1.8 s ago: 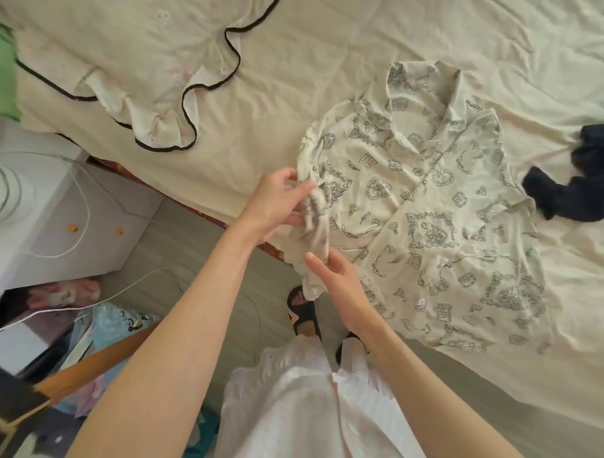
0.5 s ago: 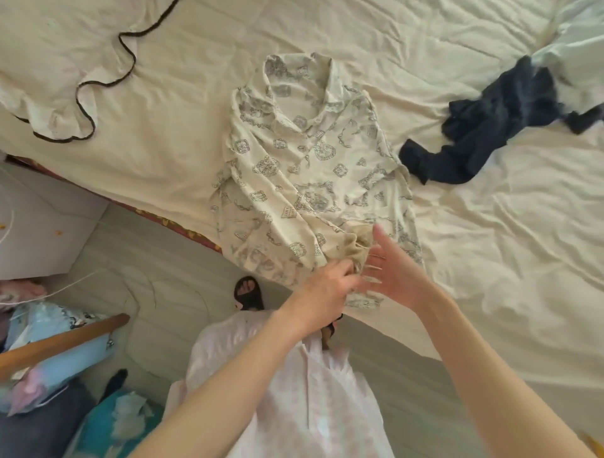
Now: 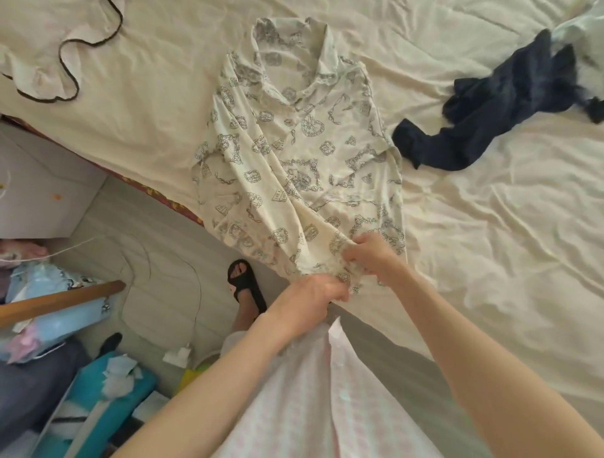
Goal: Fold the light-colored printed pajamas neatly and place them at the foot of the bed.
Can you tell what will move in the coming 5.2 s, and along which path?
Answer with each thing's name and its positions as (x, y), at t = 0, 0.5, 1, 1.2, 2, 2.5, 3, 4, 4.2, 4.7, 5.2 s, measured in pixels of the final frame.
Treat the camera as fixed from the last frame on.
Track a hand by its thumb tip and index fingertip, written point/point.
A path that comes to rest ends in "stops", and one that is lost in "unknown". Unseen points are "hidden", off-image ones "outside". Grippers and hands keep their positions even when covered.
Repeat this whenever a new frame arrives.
light-colored printed pajama shirt: (304, 165) (302, 163) (304, 166) (294, 157) (283, 146) (287, 154) (296, 159) (300, 168) (300, 166) (297, 167) (295, 173)
left hand: (320, 295)/(343, 293) (309, 278)/(319, 276) (228, 174)/(230, 173) (223, 146)/(229, 153) (212, 153)/(217, 158) (221, 166)/(225, 166) (305, 223)/(305, 218) (322, 210)/(334, 210) (326, 211)/(325, 217) (247, 231)/(252, 229) (211, 198)/(197, 192)
right hand: (346, 254)/(348, 260) (397, 247)/(394, 247) (294, 130)/(296, 129) (248, 80)/(254, 86) (240, 95)/(245, 102) (290, 107)/(290, 108) (347, 207)/(355, 199) (367, 197)/(366, 200) (382, 194)/(383, 197) (326, 220)/(327, 197) (311, 241)/(319, 212)

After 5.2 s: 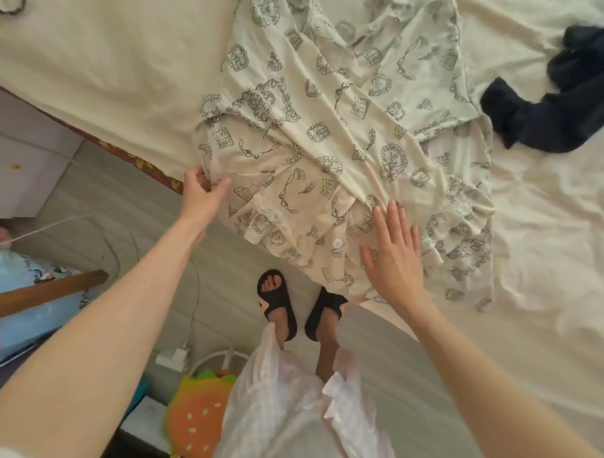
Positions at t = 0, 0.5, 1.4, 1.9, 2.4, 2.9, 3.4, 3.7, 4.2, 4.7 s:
light-colored printed pajama shirt: (349, 146) (347, 158) (383, 178) (394, 32) (352, 13) (353, 24) (371, 94) (551, 56) (443, 102) (449, 124)
left hand: (229, 177)/(207, 167) (237, 276)/(236, 273) (191, 326)/(193, 320) outside (201, 46)/(202, 40) (224, 80)/(225, 82) (230, 127)/(214, 120) (549, 78)/(551, 73) (392, 199)/(404, 172) (410, 219)/(414, 209)
right hand: (366, 241)/(379, 203) (471, 274)/(496, 267) (524, 315)/(508, 307) outside (487, 86)/(472, 95) (477, 105)/(470, 104) (504, 193)/(496, 189) (547, 191)/(511, 199) (498, 160)/(493, 166) (513, 207)/(516, 211)

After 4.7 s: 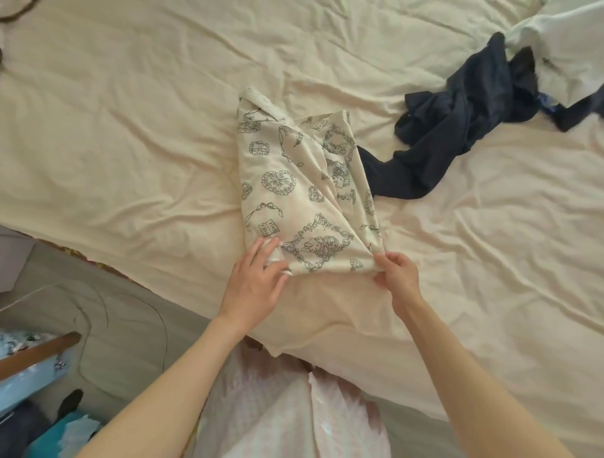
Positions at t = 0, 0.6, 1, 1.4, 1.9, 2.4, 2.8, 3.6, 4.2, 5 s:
light-colored printed pajama shirt: (304, 194) (303, 219) (297, 222) (300, 209) (298, 216) (289, 218) (337, 221) hidden outside outside
left hand: (280, 278)/(282, 269) (264, 259)/(270, 257) (227, 226)/(234, 239) (285, 203)/(284, 174) (262, 196)/(243, 164) (252, 206)/(237, 178) (295, 195)/(282, 138) unknown
right hand: (373, 252)/(377, 256) (347, 271)/(348, 273) (379, 217)/(368, 225) (306, 211)/(309, 184) (340, 200)/(371, 186) (328, 230)/(337, 209) (405, 260)/(414, 243) unknown

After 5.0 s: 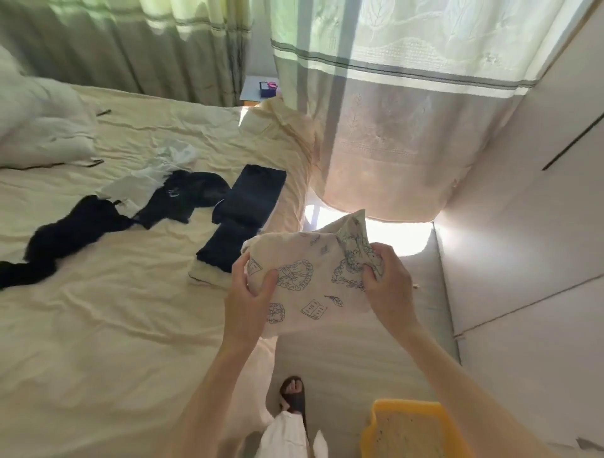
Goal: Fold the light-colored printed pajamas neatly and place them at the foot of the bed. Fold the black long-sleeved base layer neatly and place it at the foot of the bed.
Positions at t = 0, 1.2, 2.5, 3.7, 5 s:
light-colored printed pajama shirt: (310, 276) (228, 246) (235, 234) stops
left hand: (274, 269)/(253, 248) (210, 246)/(191, 240) outside/(53, 454) outside outside
right hand: (366, 267)/(366, 250) (236, 212)/(229, 204) (104, 418)/(72, 393) outside (41, 251)/(61, 251)

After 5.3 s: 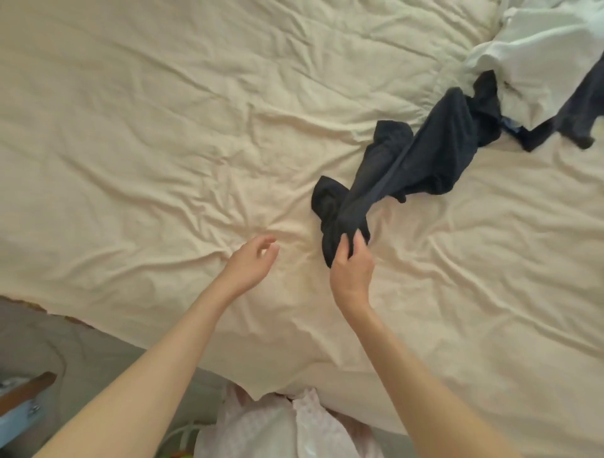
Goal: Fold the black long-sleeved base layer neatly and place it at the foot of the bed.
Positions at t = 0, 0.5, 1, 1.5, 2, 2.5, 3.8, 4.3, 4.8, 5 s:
black long-sleeved top: (406, 165) (346, 238) (262, 262) (172, 298) hidden hidden hidden hidden hidden hidden
left hand: (277, 244)/(276, 235) (261, 282)/(275, 276) (150, 286)/(162, 292) outside unknown
right hand: (344, 235)/(336, 224) (324, 308)/(331, 286) (285, 269)/(295, 255) (330, 238)/(339, 231) unknown

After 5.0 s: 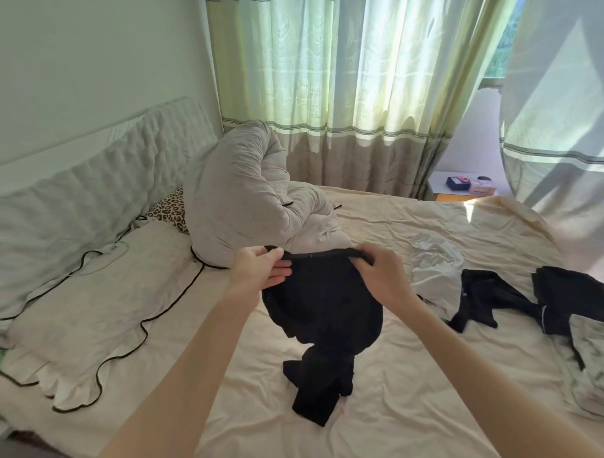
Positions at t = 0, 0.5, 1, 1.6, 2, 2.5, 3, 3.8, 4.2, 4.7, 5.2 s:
black long-sleeved top: (323, 316) (336, 299) (330, 257) (314, 256) (336, 315) (346, 431) outside (300, 370) (296, 380) (302, 379) (306, 375)
left hand: (281, 250)/(285, 257) (282, 253)/(281, 244) (218, 166)/(225, 153) (208, 165)/(216, 161) (222, 268)/(232, 262) (137, 369)/(145, 365) (118, 366)/(109, 350) (249, 296)/(244, 291) (276, 361)/(277, 345) stops
right hand: (350, 256)/(341, 256) (389, 215)/(371, 213) (435, 156)/(418, 139) (395, 172)/(411, 182) (414, 238)/(412, 240) (493, 305)/(492, 317) (521, 293)/(518, 282) (335, 293)/(338, 289) (311, 359)/(316, 345) (344, 321)/(351, 328) (339, 306)/(347, 301)

